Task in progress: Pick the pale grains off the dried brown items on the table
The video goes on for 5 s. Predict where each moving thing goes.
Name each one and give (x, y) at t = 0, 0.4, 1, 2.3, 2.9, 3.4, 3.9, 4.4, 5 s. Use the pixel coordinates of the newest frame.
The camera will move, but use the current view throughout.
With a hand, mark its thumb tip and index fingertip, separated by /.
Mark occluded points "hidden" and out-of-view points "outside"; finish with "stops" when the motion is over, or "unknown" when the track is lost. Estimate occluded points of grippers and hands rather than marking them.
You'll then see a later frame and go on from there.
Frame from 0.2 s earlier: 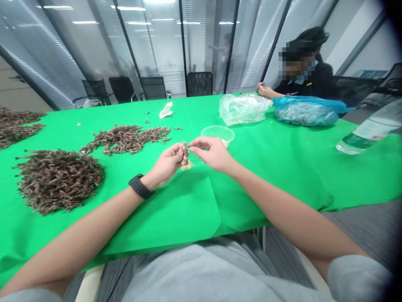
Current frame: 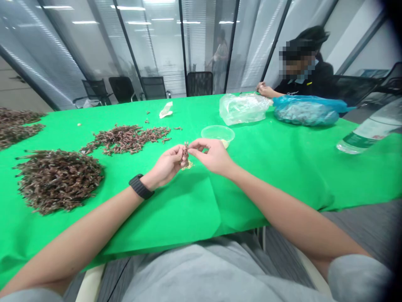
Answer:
left hand: (189, 154)/(185, 156) (190, 154)/(186, 155) (188, 148)/(193, 152) stops
right hand: (189, 150)/(187, 151) (191, 151)/(189, 152) (192, 149)/(191, 152) (188, 149)/(192, 152) (190, 150)/(193, 154) (191, 148)/(192, 149) (192, 150)/(191, 153) (191, 151)/(196, 153) (192, 151)/(191, 154)

